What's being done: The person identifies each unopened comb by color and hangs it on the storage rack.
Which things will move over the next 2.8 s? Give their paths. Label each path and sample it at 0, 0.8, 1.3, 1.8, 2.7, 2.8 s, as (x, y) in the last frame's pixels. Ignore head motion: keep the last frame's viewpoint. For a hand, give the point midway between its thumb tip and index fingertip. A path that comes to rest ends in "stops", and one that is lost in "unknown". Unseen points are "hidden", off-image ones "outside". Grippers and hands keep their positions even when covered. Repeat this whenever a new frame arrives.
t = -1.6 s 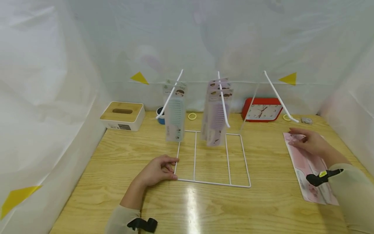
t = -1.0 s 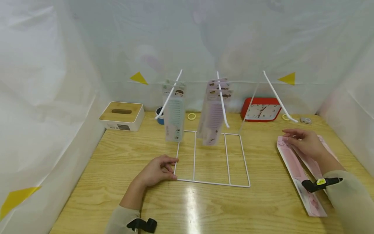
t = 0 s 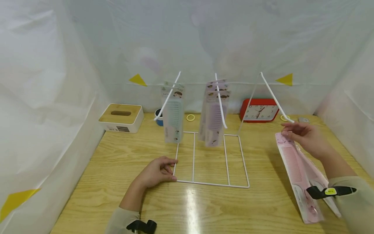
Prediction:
pink comb in clear packaging: (297, 175) (279, 153) (279, 152) (280, 152) (257, 113) (256, 111)
right hand: (284, 131) (307, 125) (302, 117) (303, 114) (273, 78) (272, 76)

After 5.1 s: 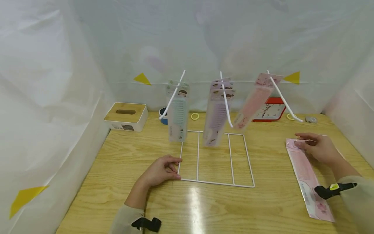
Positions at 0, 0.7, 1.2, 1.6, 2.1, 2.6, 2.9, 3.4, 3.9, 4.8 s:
pink comb in clear packaging: (307, 177) (298, 169) (288, 158) (293, 154) (282, 147) (272, 125) (265, 116) (262, 113) (259, 110) (259, 110)
right hand: (297, 140) (305, 126) (315, 131) (321, 123) (310, 114) (294, 94) (288, 85) (285, 81) (296, 88) (310, 135)

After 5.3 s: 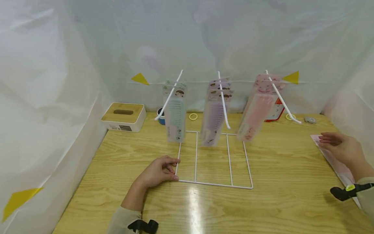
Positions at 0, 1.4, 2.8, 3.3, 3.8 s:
pink comb in clear packaging: (338, 166) (316, 165) (293, 163) (286, 159) (267, 133)
right hand: (321, 140) (301, 147) (316, 136) (300, 128) (282, 108)

